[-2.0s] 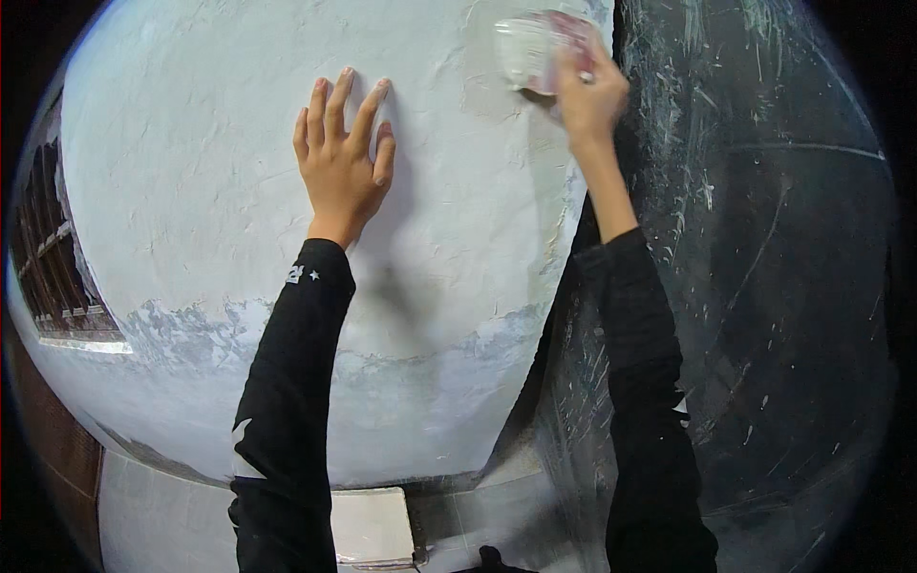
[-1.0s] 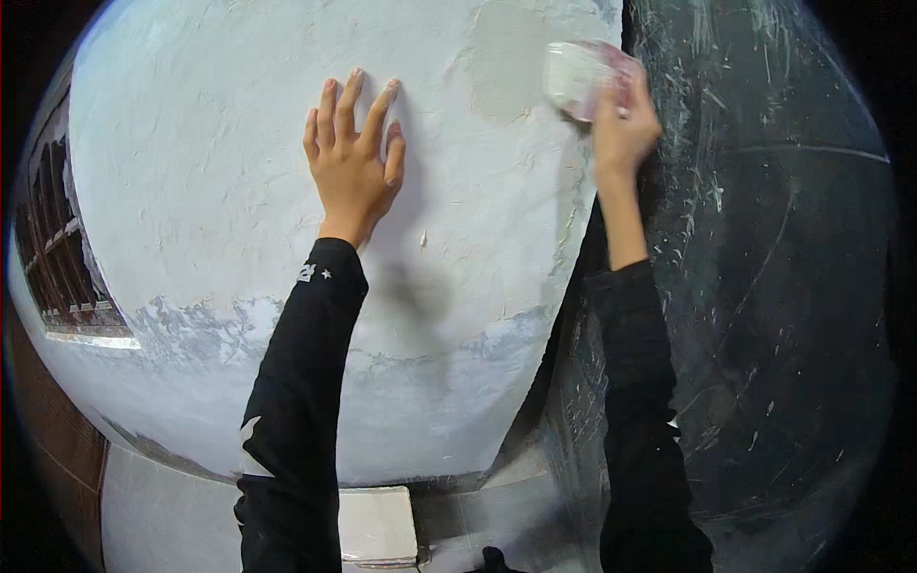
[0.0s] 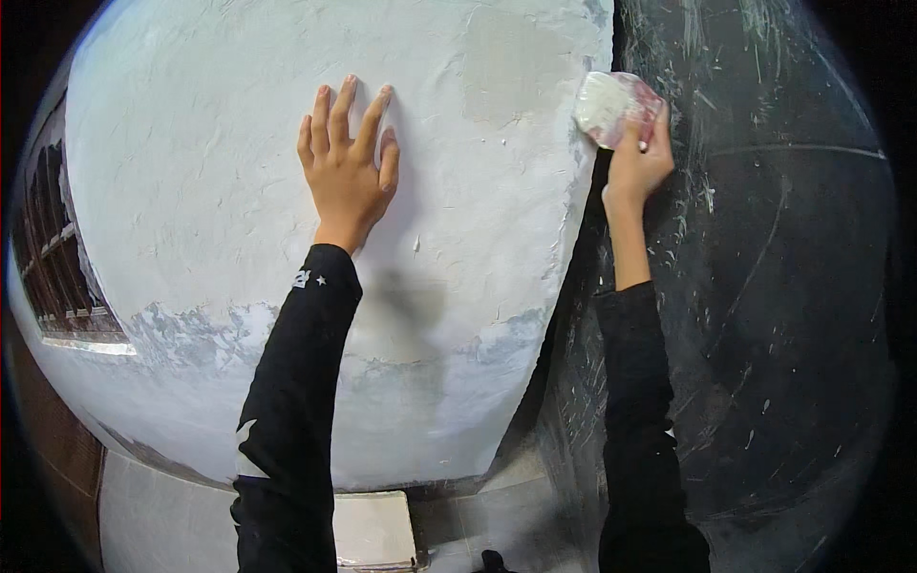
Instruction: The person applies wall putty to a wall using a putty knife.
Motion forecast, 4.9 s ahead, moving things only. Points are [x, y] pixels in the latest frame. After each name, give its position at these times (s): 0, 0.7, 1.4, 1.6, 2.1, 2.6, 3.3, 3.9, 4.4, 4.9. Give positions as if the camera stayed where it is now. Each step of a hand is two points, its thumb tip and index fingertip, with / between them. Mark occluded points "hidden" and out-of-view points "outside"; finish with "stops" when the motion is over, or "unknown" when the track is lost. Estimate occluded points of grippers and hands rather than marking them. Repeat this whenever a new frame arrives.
red putty scraper coated in white putty: [618, 110] [534, 57] [559, 35] [600, 58] [587, 78] [569, 96] [522, 53] [526, 138] [326, 397] [327, 512]
left hand: [383, 135]/[389, 90] [375, 135]/[382, 89] [377, 136]/[383, 91] [381, 136]/[387, 91] [382, 135]/[388, 90] [373, 136]/[379, 93] [386, 136]/[392, 92] [337, 215]/[328, 160] [233, 460]/[214, 426] [264, 523]/[255, 501]
right hand: [631, 110]/[656, 95] [556, 55]/[577, 32] [572, 38]/[589, 16] [616, 56]/[629, 44] [603, 77]/[628, 56] [585, 95]/[605, 69] [545, 53]/[572, 27] [553, 131]/[572, 102] [333, 399]/[347, 369] [334, 511]/[339, 499]

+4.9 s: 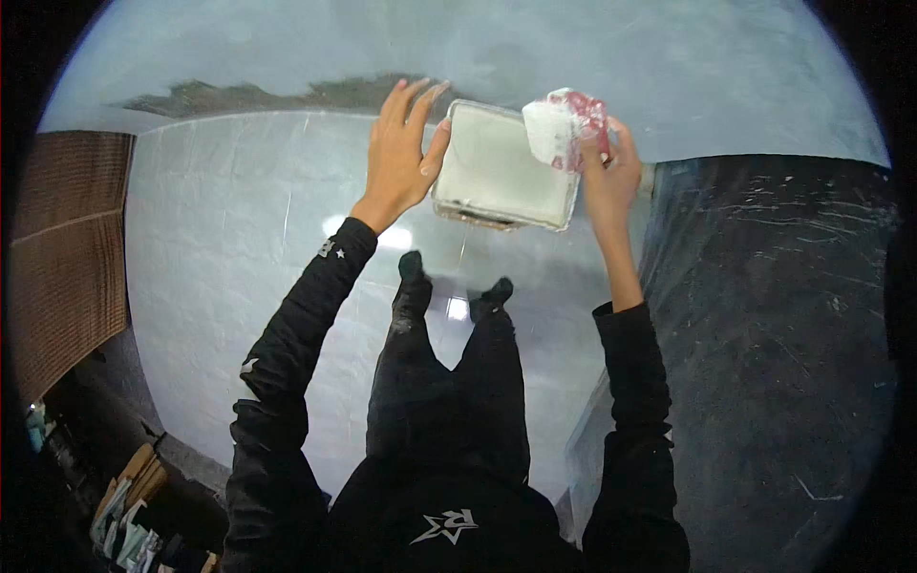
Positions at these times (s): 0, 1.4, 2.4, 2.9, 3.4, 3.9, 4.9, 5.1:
red putty scraper coated in white putty: [565, 130] [473, 199] [527, 146] [755, 55] hidden hidden hidden hidden
left hand: [448, 125]/[442, 85] [452, 217]/[429, 180] [435, 159]/[420, 125] outside unknown
right hand: [585, 134]/[593, 119] [486, 196]/[474, 185] [541, 141]/[539, 126] [792, 83]/[774, 56] unknown

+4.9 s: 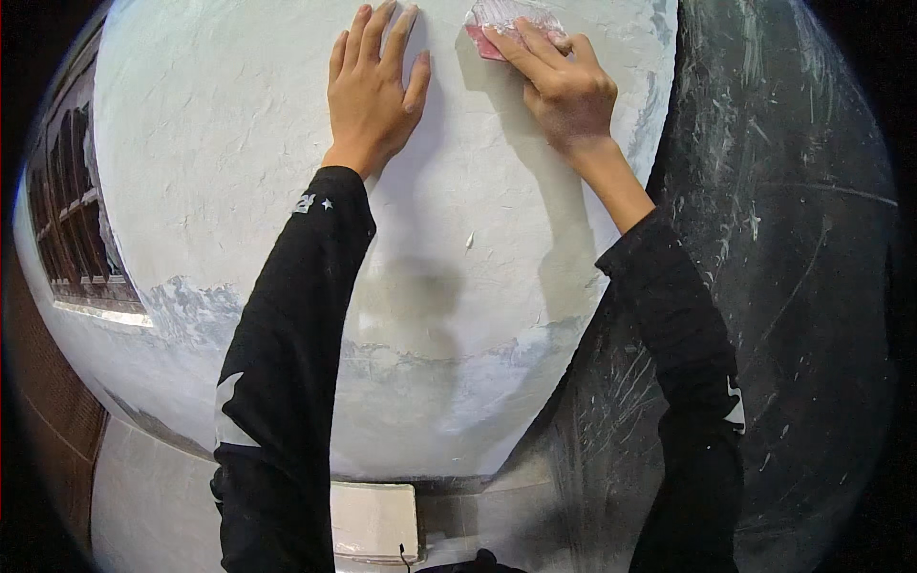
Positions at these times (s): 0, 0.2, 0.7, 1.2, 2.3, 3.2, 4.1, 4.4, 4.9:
red putty scraper coated in white putty: [513, 26] [507, 38] [504, 95] [583, 62] [571, 24] [605, 38] [517, 51] [537, 50] [527, 71]
right hand: [530, 58]/[486, 32] [511, 71]/[477, 44] [509, 138]/[475, 109] [607, 64]/[612, 37] [604, 22]/outside [631, 36]/[636, 14] [557, 42]/[572, 19] [564, 45]/[583, 22] [552, 66]/[572, 37]

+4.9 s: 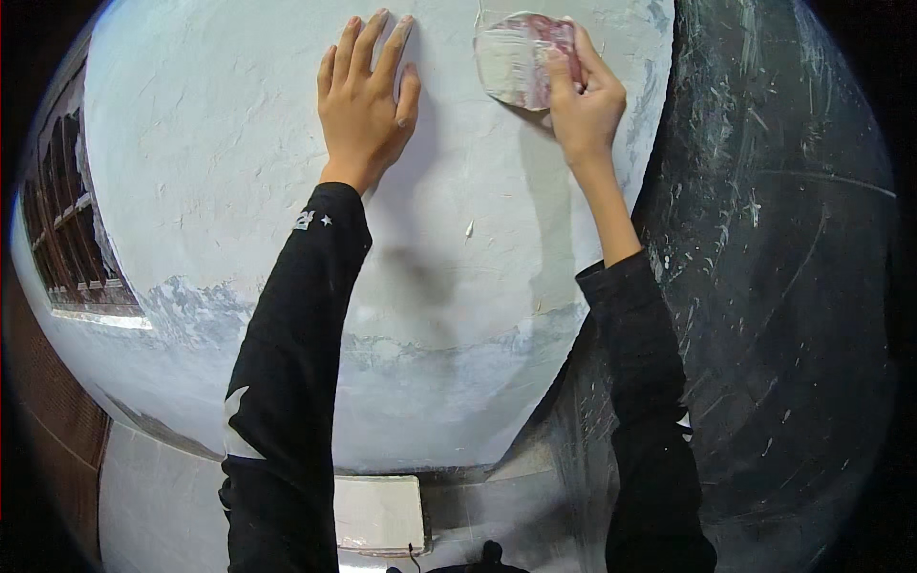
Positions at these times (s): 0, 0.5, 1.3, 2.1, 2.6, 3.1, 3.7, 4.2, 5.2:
red putty scraper coated in white putty: [527, 60] [531, 68] [602, 58] [550, 61] [564, 84] [585, 66] [598, 33] [552, 20] [520, 10]
right hand: [552, 55]/[572, 27] [557, 63]/[580, 38] [622, 60]/[636, 40] [574, 60]/[601, 36] [584, 82]/[604, 57] [605, 60]/[614, 38] [625, 34]/[644, 17] [597, 21]/[611, 1] [551, 9]/outside

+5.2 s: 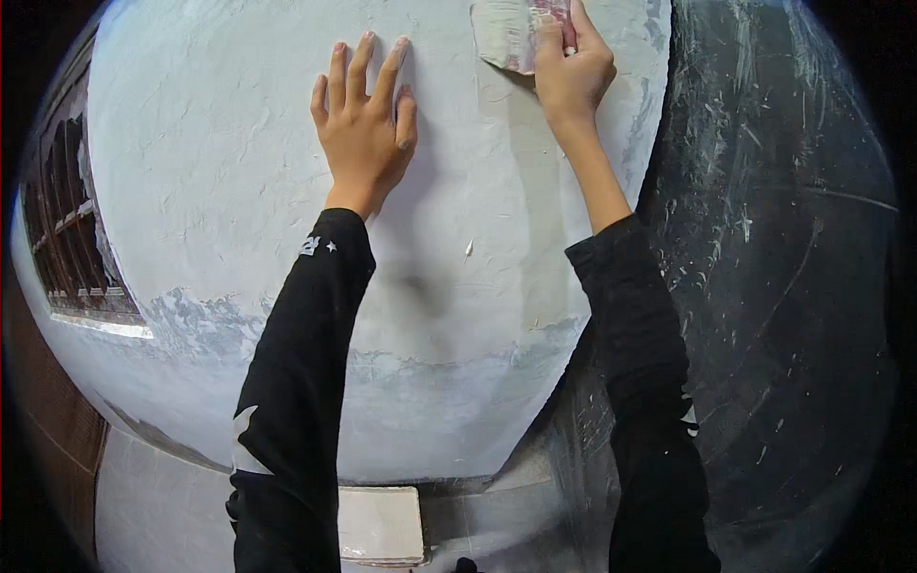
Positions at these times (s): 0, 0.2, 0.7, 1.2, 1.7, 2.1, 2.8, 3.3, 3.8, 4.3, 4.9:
red putty scraper coated in white putty: [523, 29] [621, 51] [678, 96] [680, 73] [674, 66] [641, 47] [664, 85] [680, 103] [647, 87] [674, 108] [627, 96]
right hand: [553, 28]/[567, 7] [637, 48]/[642, 30] [697, 103]/[707, 86] [694, 75]/[702, 58] [693, 73]/[698, 52] [663, 49]/[665, 33] [681, 85]/[698, 69] [696, 101]/[709, 85] [660, 87]/[669, 67] [691, 109]/[705, 90] [646, 98]/[661, 79]

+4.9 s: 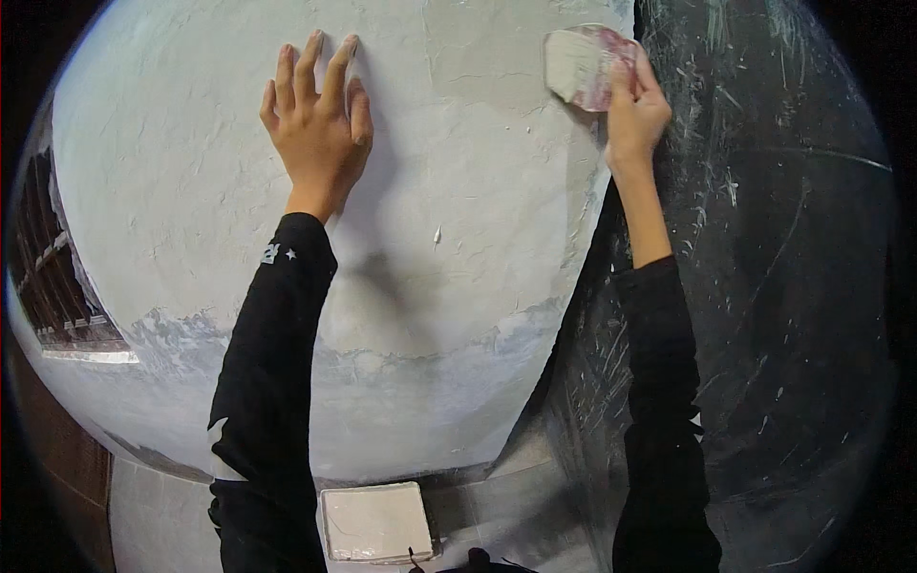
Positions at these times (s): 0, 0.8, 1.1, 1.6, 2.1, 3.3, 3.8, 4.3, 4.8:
red putty scraper coated in white putty: [592, 67] [623, 70] [506, 63] [594, 77] [640, 97] [619, 79] [508, 50] [529, 73] [581, 79]
right hand: [612, 67]/[627, 48] [642, 67]/[655, 48] [547, 59]/[566, 33] [619, 77]/[636, 58] [652, 94]/[665, 75] [639, 78]/[654, 62] [537, 44]/[557, 20] [566, 69]/[586, 46] [605, 80]/[619, 63]

